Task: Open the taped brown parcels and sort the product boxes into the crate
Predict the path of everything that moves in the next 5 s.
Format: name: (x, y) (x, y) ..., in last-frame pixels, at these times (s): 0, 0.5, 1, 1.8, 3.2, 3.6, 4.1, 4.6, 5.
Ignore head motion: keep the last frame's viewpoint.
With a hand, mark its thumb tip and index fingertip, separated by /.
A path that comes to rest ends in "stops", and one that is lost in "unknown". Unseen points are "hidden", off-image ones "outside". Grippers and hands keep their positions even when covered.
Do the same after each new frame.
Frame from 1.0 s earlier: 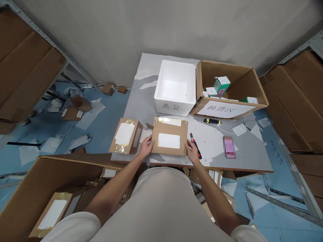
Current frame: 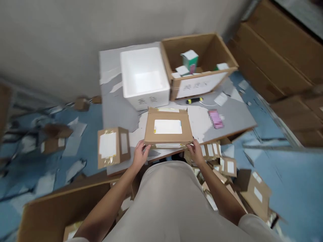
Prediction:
opened cardboard box with white label: (168, 128) (249, 180) (222, 171) hidden hidden hidden hidden hidden hidden
small taped brown parcel: (113, 147) hidden hidden (113, 147) (165, 135) (163, 129) (164, 134) stops
left hand: (150, 146)/(150, 141) (218, 168)/(223, 159) (208, 160)/(212, 153) (101, 173)/(112, 169) (155, 145)/(149, 136) (152, 140)/(152, 138) (149, 144)/(149, 140) (153, 146)/(151, 142) (149, 138)/(150, 143)
right hand: (189, 145)/(187, 140) (237, 209)/(240, 206) (221, 197)/(226, 194) (125, 133)/(124, 124) (179, 142)/(180, 131) (177, 135)/(176, 129) (179, 134)/(177, 132) (178, 139)/(177, 134) (176, 128)/(178, 133)

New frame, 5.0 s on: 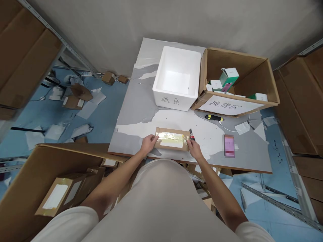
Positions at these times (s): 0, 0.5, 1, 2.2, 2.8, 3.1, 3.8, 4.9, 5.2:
red and black utility knife: (192, 137) (192, 137) (192, 137) (192, 137) (192, 139) (187, 139) (172, 137) (206, 147) (208, 148)
left hand: (158, 137)/(156, 141) (158, 148)/(158, 140) (158, 136)/(157, 140) (160, 138)/(156, 137) (159, 138)/(154, 131) (162, 147)/(167, 142) (160, 146)/(167, 142) (161, 146)/(169, 142) (166, 147)/(169, 142)
right hand: (187, 140)/(186, 144) (184, 152)/(184, 143) (185, 140)/(184, 145) (187, 136)/(186, 143) (190, 146)/(195, 139) unknown

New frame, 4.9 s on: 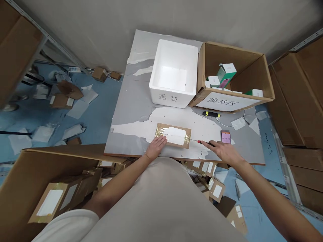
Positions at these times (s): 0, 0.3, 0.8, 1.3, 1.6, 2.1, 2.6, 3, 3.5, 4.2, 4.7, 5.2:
red and black utility knife: (205, 143) (208, 144) (200, 148) (199, 148) (198, 148) (200, 151) (210, 152) (201, 148) (199, 142) (190, 120) (184, 150) (192, 124)
left hand: (160, 144)/(168, 140) (165, 145)/(168, 140) (170, 147)/(170, 124) (170, 147)/(170, 125) (170, 146)/(170, 126) (171, 145)/(170, 126) (171, 144)/(169, 125) (167, 146)/(164, 127) (161, 139)/(155, 122) (163, 147)/(161, 144) (171, 120)/(172, 115) (155, 137)/(149, 135)
right hand: (222, 149)/(203, 141) (210, 151)/(209, 142) (199, 151)/(200, 144) (199, 152)/(200, 144) (198, 152)/(199, 144) (200, 159)/(198, 149) (208, 157)/(210, 149) (199, 149)/(204, 144) (194, 145)/(196, 142) (185, 123)/(188, 122) (183, 150)/(183, 150) (190, 127)/(191, 127)

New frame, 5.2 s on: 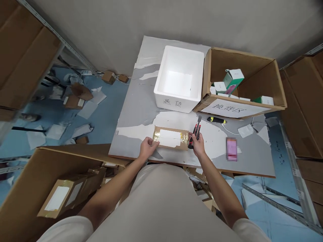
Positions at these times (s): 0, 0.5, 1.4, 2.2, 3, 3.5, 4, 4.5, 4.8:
small taped brown parcel: (171, 138) (171, 138) (171, 139) (171, 139) (171, 139) (171, 139) (171, 140) (172, 145) (172, 146)
red and black utility knife: (195, 132) (197, 149) (197, 152) (199, 152) (198, 153) (198, 162) (192, 147) (193, 146) (191, 154)
left hand: (157, 142)/(152, 140) (172, 150)/(171, 129) (172, 152)/(170, 131) (171, 151)/(171, 131) (171, 151)/(170, 131) (172, 150)/(170, 131) (160, 151)/(153, 136) (155, 144)/(156, 141) (154, 156)/(156, 148)
right hand: (193, 134)/(194, 134) (195, 152)/(197, 150) (197, 156)/(199, 147) (199, 156)/(200, 146) (198, 157)/(197, 147) (200, 168)/(198, 158) (192, 148)/(191, 146) (192, 148)/(191, 146) (191, 156)/(190, 154)

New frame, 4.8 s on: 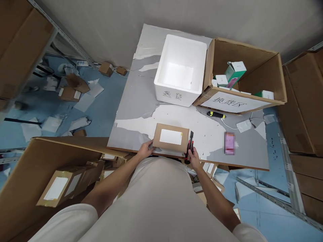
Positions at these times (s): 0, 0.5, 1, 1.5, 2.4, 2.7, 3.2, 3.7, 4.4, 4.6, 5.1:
small taped brown parcel: (171, 139) (174, 135) (174, 136) (174, 136) (174, 136) (174, 136) (174, 133) (172, 131) (170, 131) (170, 137) (170, 138)
red and black utility knife: (190, 147) (194, 132) (166, 134) (196, 142) (201, 148) (203, 152) (211, 159) (186, 143) (192, 146) (196, 134) (197, 147)
left hand: (154, 148)/(156, 140) (162, 140)/(162, 133) (162, 146)/(168, 143) (163, 146)/(168, 143) (172, 148)/(173, 127) (172, 147)/(172, 128) (174, 143)/(170, 124) (166, 146)/(164, 134) (165, 126)/(159, 120) (162, 139)/(151, 131) (171, 150)/(168, 128)
right hand: (191, 149)/(190, 147) (193, 138)/(193, 134) (175, 139)/(171, 135) (209, 147)/(202, 145) (200, 152)/(201, 143) (203, 158)/(201, 148) (206, 162)/(206, 153) (182, 139)/(182, 138) (191, 143)/(191, 143) (195, 135)/(194, 134) (195, 149)/(195, 141)

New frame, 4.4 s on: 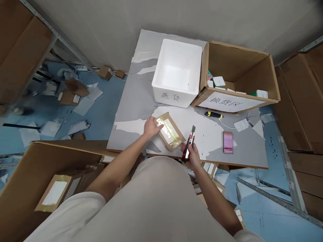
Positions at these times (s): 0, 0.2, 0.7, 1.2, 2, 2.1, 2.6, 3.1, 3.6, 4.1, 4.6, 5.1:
small taped brown parcel: (169, 132) (168, 137) (169, 138) (169, 138) (169, 138) (169, 138) (169, 138) (169, 138) (168, 137) (168, 137) (170, 138) (170, 135)
red and black utility knife: (189, 144) (192, 132) (194, 145) (196, 148) (199, 158) (208, 154) (196, 139) (194, 149) stops
left hand: (163, 127)/(157, 121) (160, 139)/(150, 132) (170, 150)/(167, 129) (170, 150)/(167, 129) (169, 149)/(167, 129) (169, 149)/(168, 128) (168, 149)/(168, 138) (161, 152)/(165, 143) (161, 152)/(166, 143) (154, 147)/(158, 128) (152, 142)/(157, 127) (167, 144)/(164, 140)
right hand: (190, 143)/(189, 143) (193, 134)/(193, 134) (193, 148)/(193, 141) (197, 155)/(194, 145) (202, 163)/(201, 154) (206, 158)/(207, 149) (193, 145)/(196, 138) (173, 140)/(174, 128) (174, 126)/(176, 126) (175, 133)/(172, 127) (180, 157)/(174, 148) (176, 140)/(177, 139)

